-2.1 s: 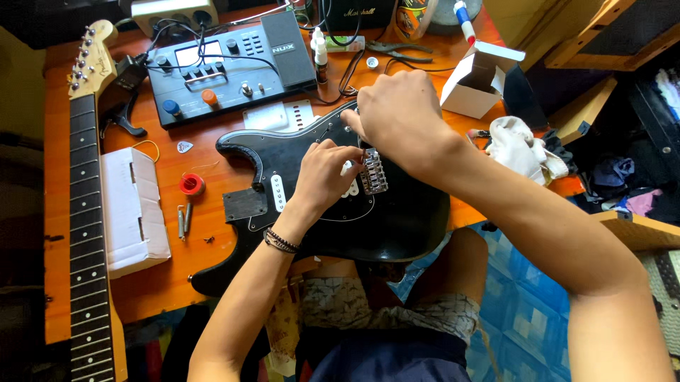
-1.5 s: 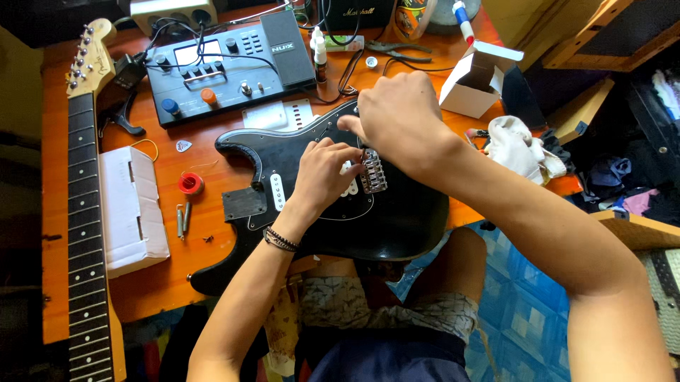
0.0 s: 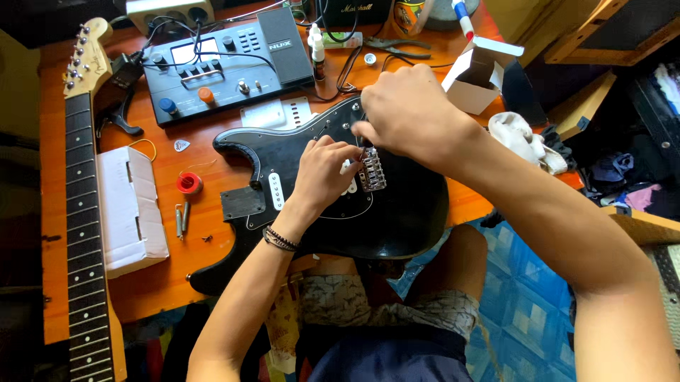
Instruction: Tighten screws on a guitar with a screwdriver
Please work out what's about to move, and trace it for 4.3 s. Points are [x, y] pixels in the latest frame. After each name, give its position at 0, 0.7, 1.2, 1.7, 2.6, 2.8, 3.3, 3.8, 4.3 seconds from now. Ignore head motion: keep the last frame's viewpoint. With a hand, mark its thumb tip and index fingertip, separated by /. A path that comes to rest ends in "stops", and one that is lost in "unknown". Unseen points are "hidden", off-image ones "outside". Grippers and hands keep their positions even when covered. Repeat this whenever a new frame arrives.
right hand: [355, 135]/[376, 114] [347, 115]/[374, 112] [345, 129]/[374, 121] [360, 137]/[373, 119] [352, 142]/[368, 112] [360, 137]/[369, 120] [362, 135]/[364, 112] [359, 144]/[368, 114] [351, 118]/[376, 120]

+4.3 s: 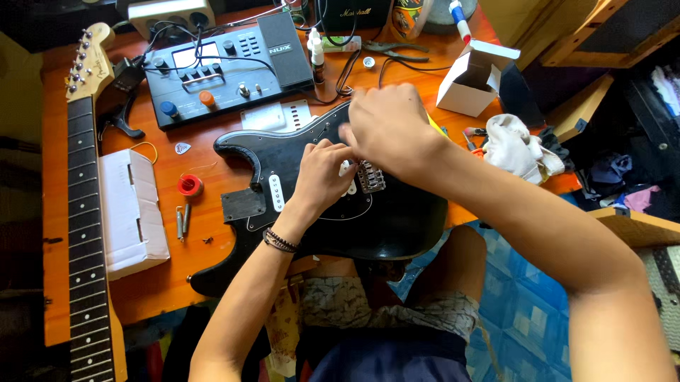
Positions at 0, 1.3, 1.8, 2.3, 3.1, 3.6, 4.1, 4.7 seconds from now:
right hand: [350, 120]/[374, 122] [342, 132]/[370, 125] [351, 121]/[367, 122] [362, 138]/[369, 125] [343, 138]/[364, 127] [360, 145]/[364, 123] [364, 143]/[373, 119] [357, 115]/[385, 128]

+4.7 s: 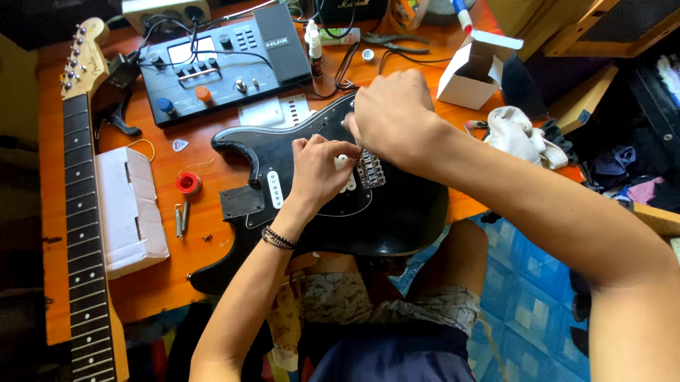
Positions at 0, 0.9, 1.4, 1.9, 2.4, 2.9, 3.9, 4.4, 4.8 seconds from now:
right hand: [355, 109]/[384, 121] [348, 144]/[368, 114] [354, 127]/[375, 117] [360, 132]/[363, 109] [357, 135]/[368, 116] [341, 134]/[369, 116] [364, 142]/[365, 109] [356, 127]/[374, 120] [370, 128]/[375, 133]

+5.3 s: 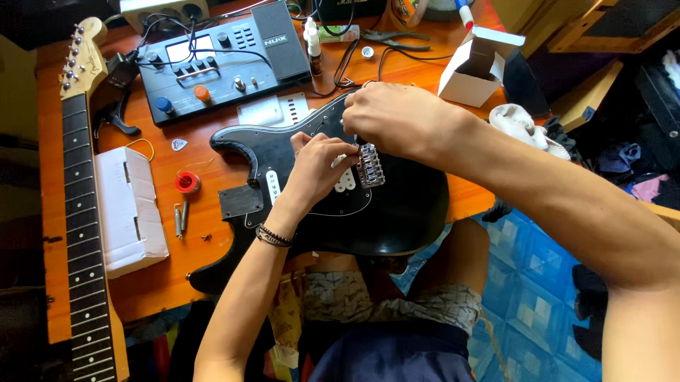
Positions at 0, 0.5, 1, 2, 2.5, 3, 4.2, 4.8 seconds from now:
black-handled screwdriver: [357, 136] [362, 124] [358, 126] [354, 131] [354, 131] [357, 132] [399, 95] [376, 117]
right hand: [363, 120]/[366, 126] [371, 122]/[375, 126] [363, 123]/[362, 127] [352, 127]/[368, 119] [358, 124]/[370, 120] [364, 125]/[357, 133] [391, 93]/[397, 89] [367, 123]/[376, 115]

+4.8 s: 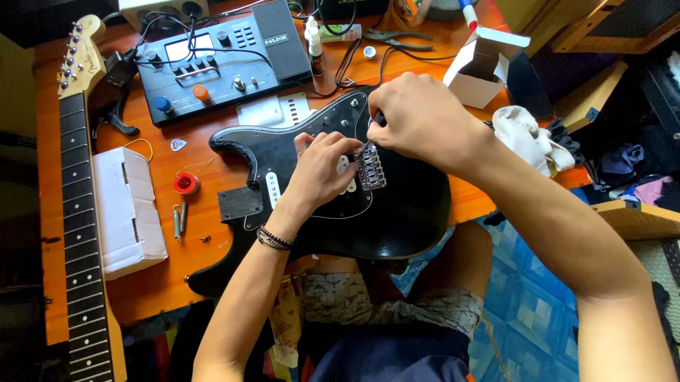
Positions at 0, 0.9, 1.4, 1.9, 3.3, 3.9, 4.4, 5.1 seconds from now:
black-handled screwdriver: [378, 120] [365, 120] [360, 131] [379, 124] hidden [369, 161] [426, 79] [398, 33]
left hand: [354, 165]/[360, 148] [355, 151]/[361, 150] [355, 152]/[360, 150] [362, 162]/[366, 159] [367, 185]/[364, 188] [362, 188]/[364, 174] [375, 191]/[384, 164] [369, 189]/[380, 160]
right hand: [370, 126]/[379, 118] [361, 120]/[371, 116] [356, 131]/[367, 125] [374, 132]/[379, 132] [360, 164]/[366, 165] [369, 168]/[380, 161] [423, 83]/[430, 74] [408, 26]/[385, 34]

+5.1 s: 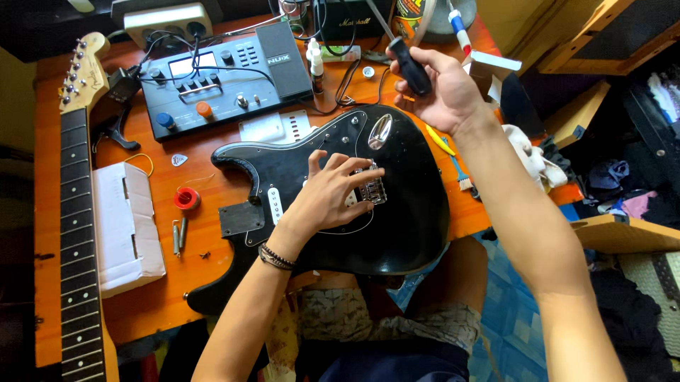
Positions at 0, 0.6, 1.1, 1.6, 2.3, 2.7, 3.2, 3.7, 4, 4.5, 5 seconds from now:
black-handled screwdriver: [402, 55] [414, 73] [408, 68] [365, 74] [357, 86] [358, 86] [358, 85] [358, 88] [368, 85] [365, 156] [362, 162]
left hand: [372, 204]/[383, 176] [363, 192]/[357, 137] [360, 190]/[360, 139] [357, 190]/[354, 147] [358, 182]/[349, 143] [359, 183]/[352, 147] [359, 183]/[351, 150] [357, 189]/[356, 150] [358, 190]/[356, 150] [361, 195]/[357, 152] [362, 196]/[359, 155]
right hand: [411, 49]/[390, 56] [424, 69]/[400, 66] [416, 65]/[394, 62] [357, 82]/[360, 82] [349, 99]/[351, 94] [349, 99]/[352, 95] [353, 99]/[354, 97] [360, 97]/[364, 91] [374, 94]/[381, 87] [371, 164]/[367, 170] [365, 178]/[372, 176]

